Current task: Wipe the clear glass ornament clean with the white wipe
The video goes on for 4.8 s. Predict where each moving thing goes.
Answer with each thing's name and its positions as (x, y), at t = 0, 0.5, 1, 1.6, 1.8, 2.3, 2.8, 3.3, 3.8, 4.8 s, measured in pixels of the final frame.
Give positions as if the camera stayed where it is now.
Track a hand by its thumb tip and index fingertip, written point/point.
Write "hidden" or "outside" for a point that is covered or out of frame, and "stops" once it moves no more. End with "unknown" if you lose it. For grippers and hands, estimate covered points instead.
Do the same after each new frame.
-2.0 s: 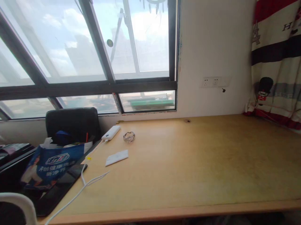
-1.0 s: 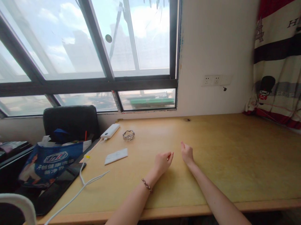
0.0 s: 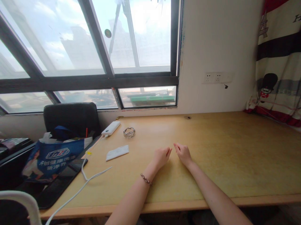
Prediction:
white wipe: (118, 153) (117, 153) (162, 141) (166, 144) (170, 146) (172, 145) (171, 141) (175, 144) (172, 147) (176, 143)
clear glass ornament: (129, 133) (129, 133) (129, 133) (129, 133) (129, 133) (129, 133) (129, 133) (129, 133) (129, 132) (172, 140)
left hand: (172, 150)/(169, 155) (145, 144)/(135, 143) (166, 149)/(166, 148) (165, 147)/(166, 149) (167, 144)/(169, 146) (168, 147)/(167, 147) (166, 144)/(166, 143) (160, 142)/(161, 142) (136, 134)/(132, 131) (172, 149)/(173, 143)
right hand: (175, 144)/(177, 152) (174, 145)/(177, 153) (174, 145)/(177, 152) (175, 145)/(175, 148) (174, 144)/(173, 147) (174, 145)/(174, 144) (177, 142)/(177, 141) (179, 143)/(178, 146) (178, 144)/(179, 149) (176, 142)/(175, 140)

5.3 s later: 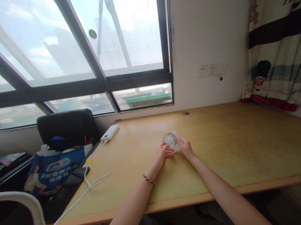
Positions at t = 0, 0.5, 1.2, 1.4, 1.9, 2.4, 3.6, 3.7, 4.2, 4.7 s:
white wipe: (174, 142) (174, 145) (175, 148) (178, 147) (176, 152) (177, 152) (175, 152) (175, 150) (178, 150) (178, 151)
clear glass ornament: (169, 139) (166, 140) (171, 142) (172, 144) (173, 144) (174, 143) (172, 144) (172, 144) (173, 142) (172, 147)
right hand: (177, 139)/(174, 137) (173, 142)/(173, 138) (176, 142)/(175, 144) (178, 142)/(176, 142) (175, 143)/(174, 144) (175, 142)/(176, 145) stops

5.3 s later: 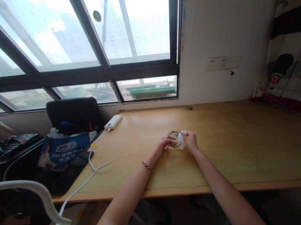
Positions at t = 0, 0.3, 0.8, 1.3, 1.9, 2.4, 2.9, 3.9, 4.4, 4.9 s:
white wipe: (181, 139) (184, 131) (175, 145) (179, 133) (178, 143) (181, 140) (167, 134) (168, 140) (164, 137) (171, 141)
clear glass ornament: (174, 139) (174, 137) (172, 134) (169, 133) (174, 133) (176, 130) (177, 131) (172, 134) (170, 140) (176, 133)
left hand: (170, 139)/(176, 140) (172, 138)/(174, 138) (174, 141)/(173, 140) (170, 137)/(171, 138) (173, 142)/(172, 130) (176, 140)/(176, 138) (166, 133)/(165, 134) (165, 133)/(165, 133) (165, 133)/(165, 131) (172, 137)/(172, 134)
right hand: (180, 132)/(179, 135) (189, 129)/(185, 127) (173, 137)/(170, 138) (170, 140)/(168, 136) (179, 132)/(175, 134) (185, 128)/(181, 129) (185, 127)/(180, 128) (171, 142)/(168, 140) (174, 136)/(169, 138) (183, 129)/(181, 129)

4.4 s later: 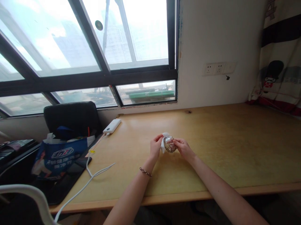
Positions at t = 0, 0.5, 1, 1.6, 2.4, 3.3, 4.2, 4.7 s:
white wipe: (164, 141) (171, 145) (175, 140) (170, 132) (170, 149) (171, 145) stops
clear glass ornament: (170, 144) (175, 137) (177, 136) (172, 143) (172, 138) (178, 135) (209, 121) (209, 119)
left hand: (165, 137)/(165, 135) (172, 141)/(171, 138) (175, 146)/(177, 140) (169, 140)/(170, 132) (173, 144)/(173, 144) (170, 141)/(172, 141) stops
right hand: (174, 140)/(169, 142) (182, 133)/(180, 132) (183, 133)/(180, 131) (176, 138)/(172, 139) (170, 144)/(169, 144) (175, 140)/(174, 140) (208, 124)/(208, 124) (208, 123)/(206, 119)

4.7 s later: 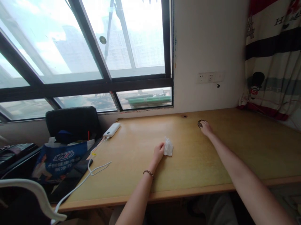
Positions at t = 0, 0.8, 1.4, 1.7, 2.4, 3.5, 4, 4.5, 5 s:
white wipe: (168, 148) (164, 154) (161, 153) (166, 155) (170, 147) (168, 151) (164, 158) (163, 149) (164, 148)
left hand: (165, 146)/(168, 145) (163, 152)/(164, 148) (164, 154)/(164, 151) (164, 151)/(164, 149) (158, 154)/(158, 148) (158, 152)/(159, 153) (160, 154)/(162, 151) (157, 154)/(157, 154) (159, 154)/(157, 153)
right hand: (201, 127)/(199, 123) (166, 158)/(166, 151) (164, 158)/(163, 151) (169, 155)/(170, 152) (179, 152)/(177, 150) (172, 152)/(175, 149) (171, 152)/(174, 149) (172, 150)/(172, 143) (171, 150)/(173, 146)

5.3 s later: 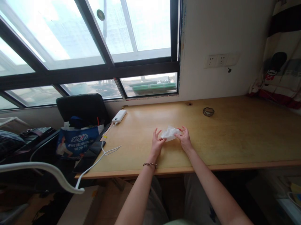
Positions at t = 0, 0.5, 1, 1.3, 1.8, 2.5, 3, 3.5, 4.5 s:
white wipe: (170, 134) (172, 132) (173, 130) (167, 134) (168, 139) (169, 139) (170, 143) (168, 139) (173, 136)
left hand: (166, 139)/(158, 128) (166, 138)/(167, 134) (169, 139)/(171, 141) (166, 138)/(167, 135) (165, 139)/(165, 139) (163, 135)/(167, 138) (166, 138)/(168, 140) (162, 135)/(165, 135) (165, 142)/(169, 140)
right hand: (176, 134)/(182, 126) (177, 133)/(181, 124) (178, 132)/(183, 125) (172, 138)/(174, 127) (170, 138)/(175, 129) (173, 136)/(179, 126) (174, 134)/(180, 126) (173, 137)/(172, 135) (178, 133)/(181, 130)

